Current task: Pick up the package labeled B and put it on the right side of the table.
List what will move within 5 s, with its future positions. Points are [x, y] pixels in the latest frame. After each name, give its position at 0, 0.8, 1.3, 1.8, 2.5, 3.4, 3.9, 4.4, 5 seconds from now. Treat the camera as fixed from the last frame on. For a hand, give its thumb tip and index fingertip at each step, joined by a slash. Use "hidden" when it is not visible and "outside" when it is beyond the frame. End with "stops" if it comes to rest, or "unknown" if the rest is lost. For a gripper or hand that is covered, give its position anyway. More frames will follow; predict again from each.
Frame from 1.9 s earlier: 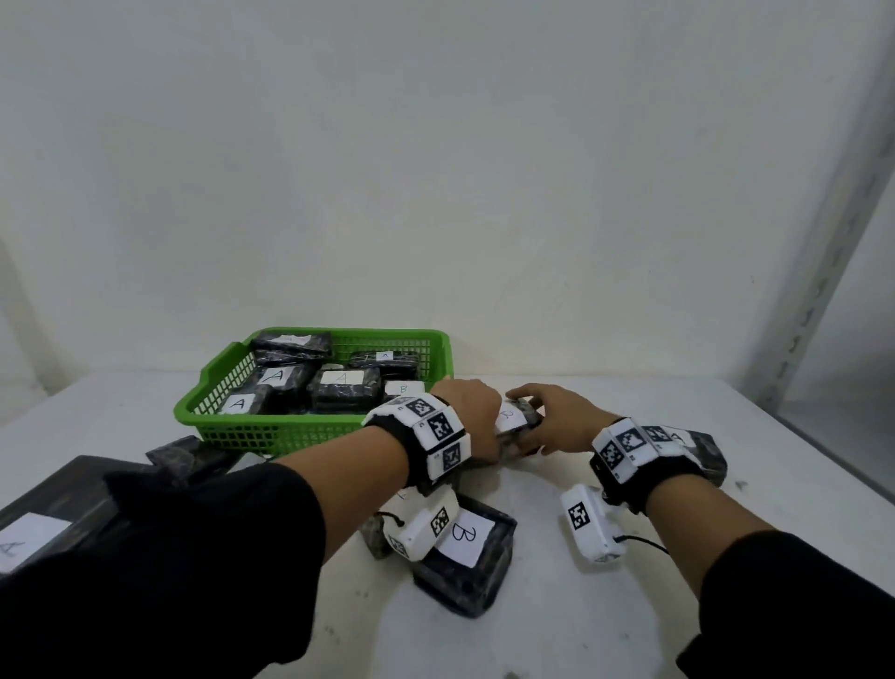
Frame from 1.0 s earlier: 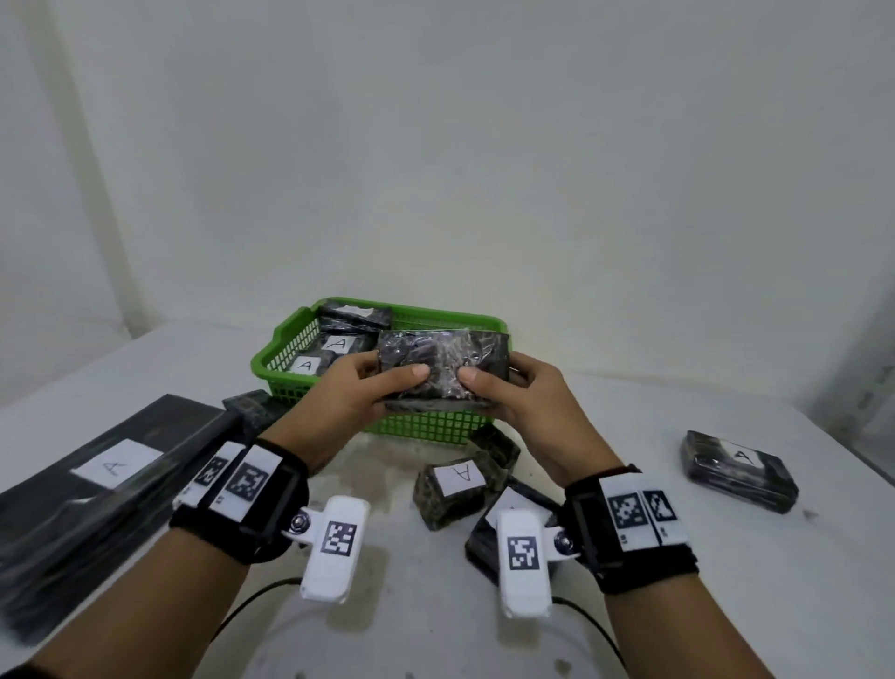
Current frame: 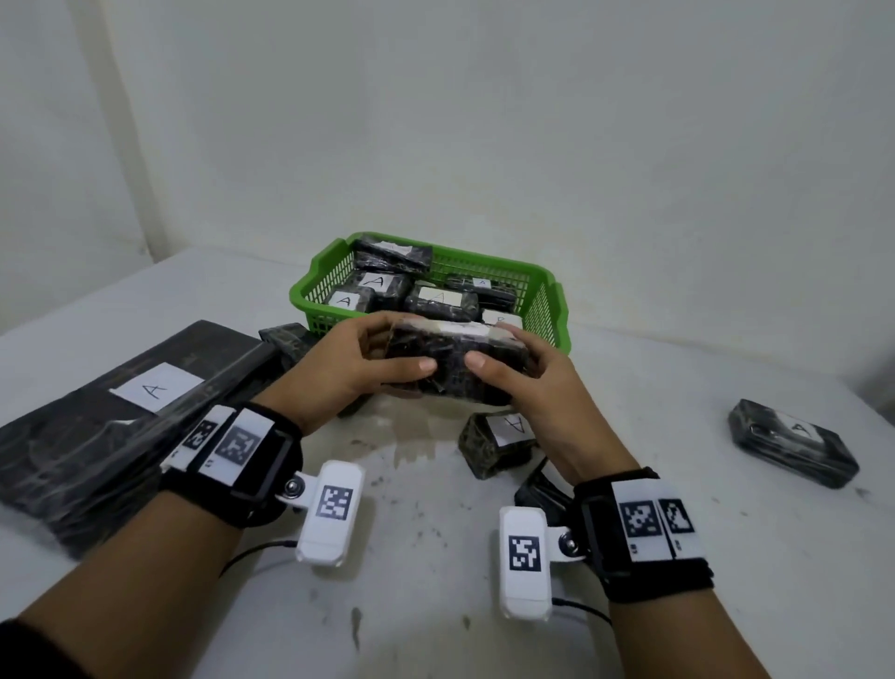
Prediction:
black wrapped package labeled B: [456, 360] [474, 377] [475, 359] [479, 358] [478, 360] [473, 372] [481, 355] [474, 367] [467, 366]
left hand: [427, 366]/[434, 328] [455, 361]/[443, 339] [452, 374]/[439, 311] [458, 352]/[455, 339] [454, 381]/[448, 326] [459, 367]/[456, 333] [445, 404]/[446, 324] [461, 357]/[446, 320] [462, 373]/[462, 341]
right hand: [467, 348]/[486, 322] [489, 361]/[492, 349] [498, 368]/[514, 325] [507, 364]/[501, 343] [499, 367]/[516, 328] [502, 373]/[513, 334] [536, 345]/[512, 322] [484, 377]/[491, 332] [470, 389]/[497, 331]

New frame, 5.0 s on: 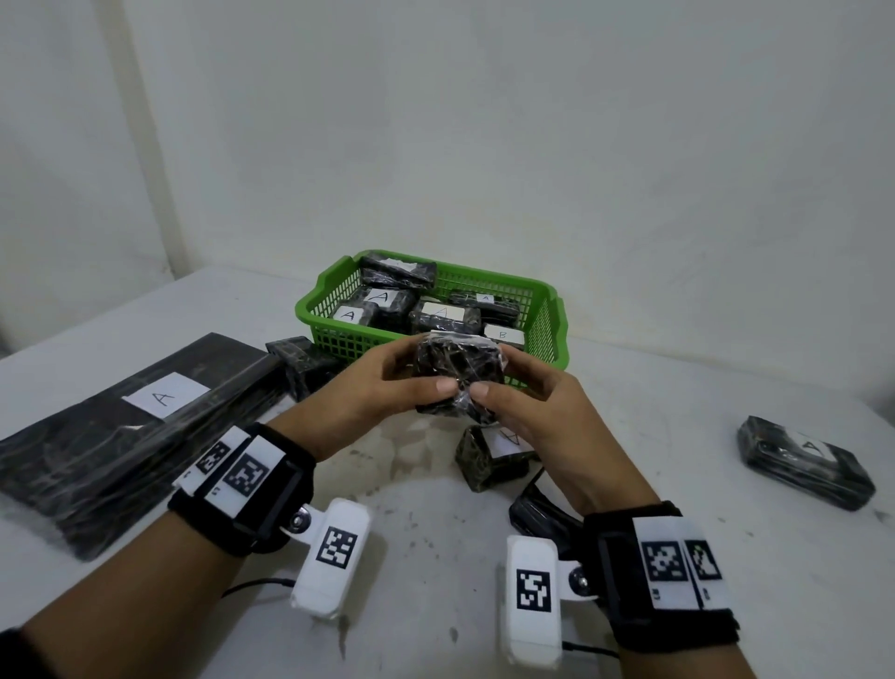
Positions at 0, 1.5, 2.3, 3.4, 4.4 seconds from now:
black wrapped package labeled B: [460, 375] [488, 354] [480, 375] [489, 354] outside
left hand: [452, 381]/[457, 352] [469, 382]/[451, 300] [467, 372]/[462, 333] [469, 343]/[459, 322] outside/[882, 428]
right hand: [459, 396]/[492, 342] [496, 353]/[482, 358] [473, 389]/[501, 325] [488, 390]/[513, 324] outside

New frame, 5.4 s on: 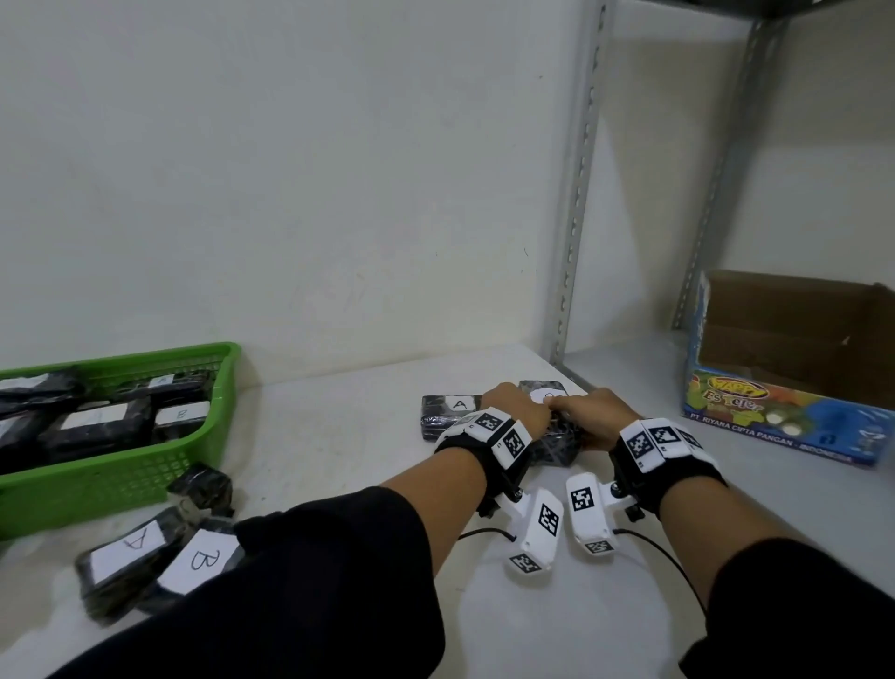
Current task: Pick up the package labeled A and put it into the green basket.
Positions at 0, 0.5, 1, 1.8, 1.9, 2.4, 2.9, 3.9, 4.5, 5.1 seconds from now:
small mottled olive package labeled A: [131, 561] [131, 561] [131, 561] [83, 505] [47, 504] outside outside outside outside outside
left hand: [540, 403]/[518, 412] [496, 385]/[486, 395] [230, 444]/[235, 410] [59, 535]/[73, 490] [23, 522]/[41, 482] outside outside outside outside outside
right hand: [538, 407]/[556, 412] [540, 378]/[569, 369] [246, 419]/[302, 343] [80, 526]/[101, 472] [37, 515]/[73, 458] outside/[1, 492] outside/[21, 505] outside/[2, 501] outside/[4, 491] outside

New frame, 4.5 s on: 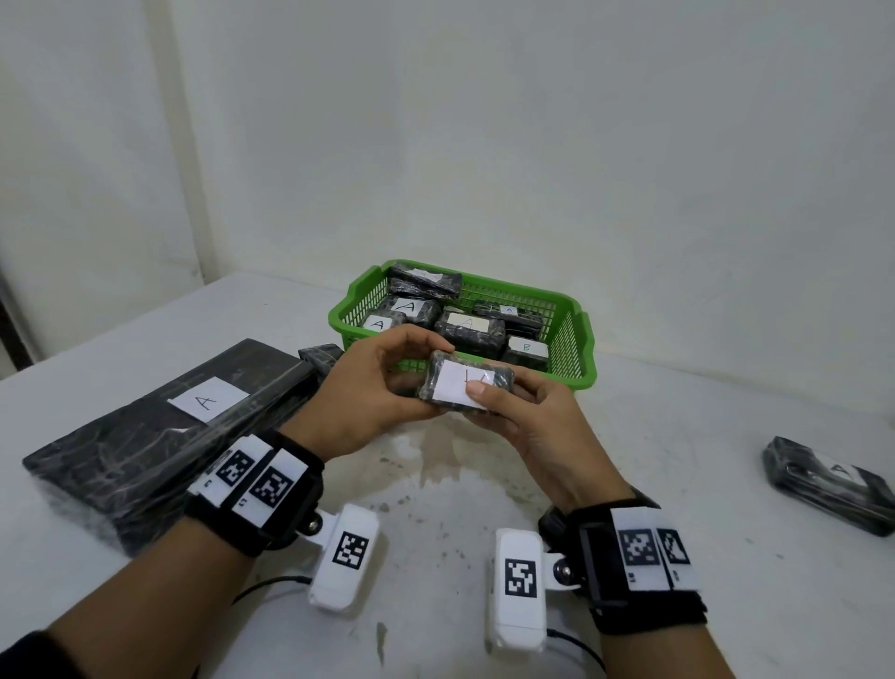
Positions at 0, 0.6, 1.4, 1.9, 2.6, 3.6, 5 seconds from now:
small mottled olive package labeled A: [467, 384] [467, 386] [468, 395] [465, 381] [465, 382] [454, 370] [451, 377]
left hand: [446, 410]/[448, 358] [457, 400]/[452, 339] [453, 425]/[459, 363] [450, 407]/[454, 350] [452, 415]/[455, 353] [452, 398]/[449, 341] [462, 416]/[463, 344]
right hand: [473, 392]/[474, 367] [473, 408]/[486, 348] [481, 393]/[479, 374] [468, 387]/[476, 360] [485, 387]/[493, 353] [471, 389]/[462, 363] [457, 378]/[467, 355]

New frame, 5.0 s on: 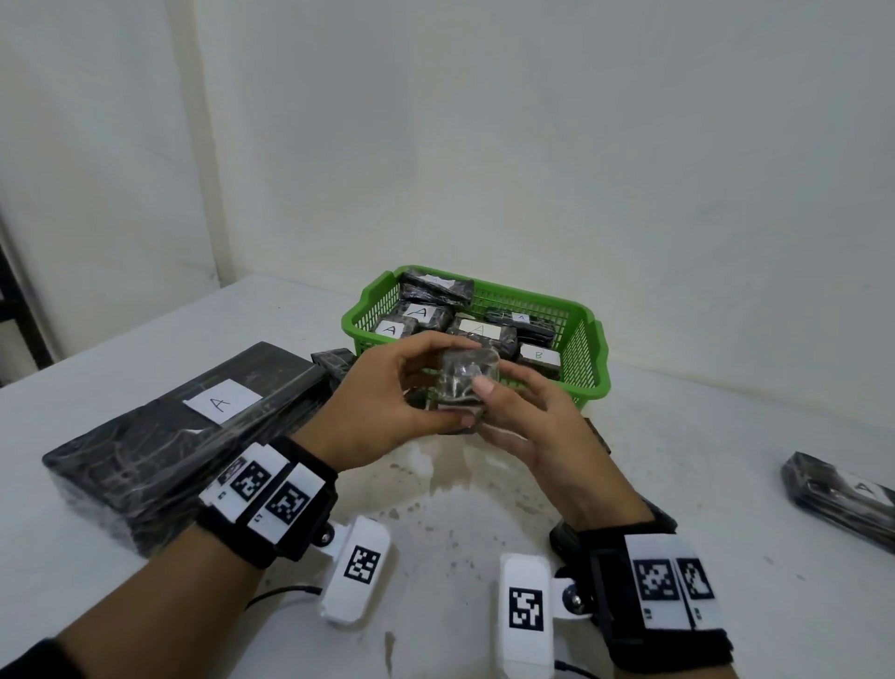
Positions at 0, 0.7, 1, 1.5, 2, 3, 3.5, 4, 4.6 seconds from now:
small mottled olive package labeled A: [464, 385] [470, 390] [461, 386] [477, 383] [488, 349] [435, 346] stops
left hand: [474, 424]/[476, 352] [473, 426]/[478, 372] [463, 417]/[473, 370] [460, 388]/[458, 360] [473, 329]/[475, 338] [378, 305]/[373, 307] [377, 303]/[374, 309] [368, 296]/[358, 265] [407, 423]/[386, 424]
right hand: [470, 386]/[479, 363] [471, 386]/[463, 380] [456, 411]/[475, 354] [497, 374]/[503, 365] [509, 342]/[509, 340] [448, 346]/[467, 357] [449, 338]/[470, 356] [453, 321]/[464, 295] [427, 419]/[408, 388]

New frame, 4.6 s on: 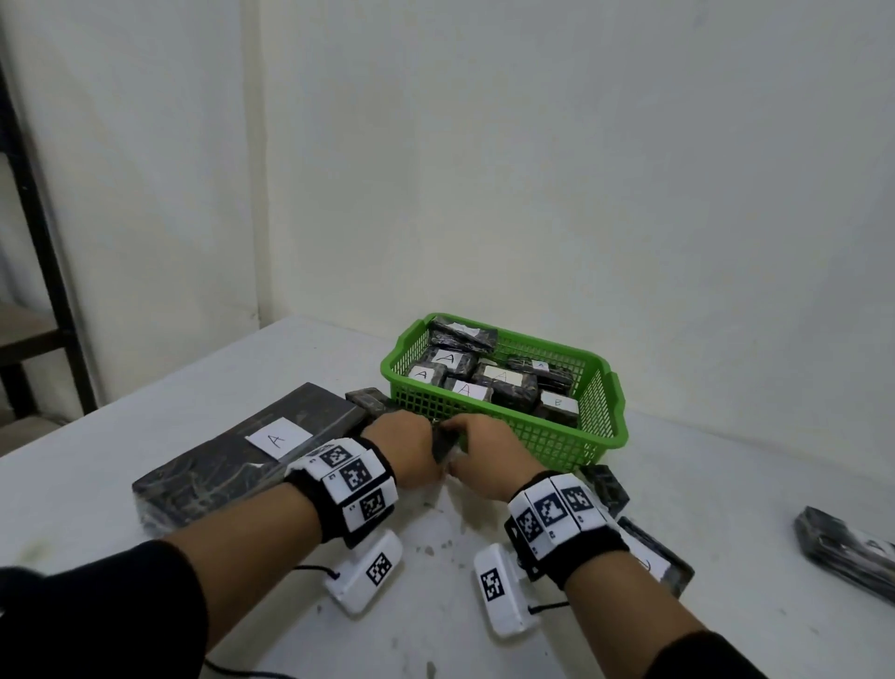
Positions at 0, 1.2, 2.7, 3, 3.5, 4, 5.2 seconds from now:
slim dark gray package labeled A: [445, 441] [536, 452] [533, 462] [528, 457] [546, 472] [533, 459] [535, 456]
left hand: [439, 464]/[420, 465] [521, 460]/[523, 422] [510, 481]/[520, 438] [507, 478]/[516, 429] [523, 498]/[540, 439] [512, 484]/[529, 431] [518, 465]/[526, 430]
right hand: [457, 461]/[440, 430] [542, 457]/[548, 426] [535, 475]/[542, 440] [535, 481]/[543, 441] [541, 460]/[540, 451] [542, 464]/[543, 453] [554, 460]/[552, 437]

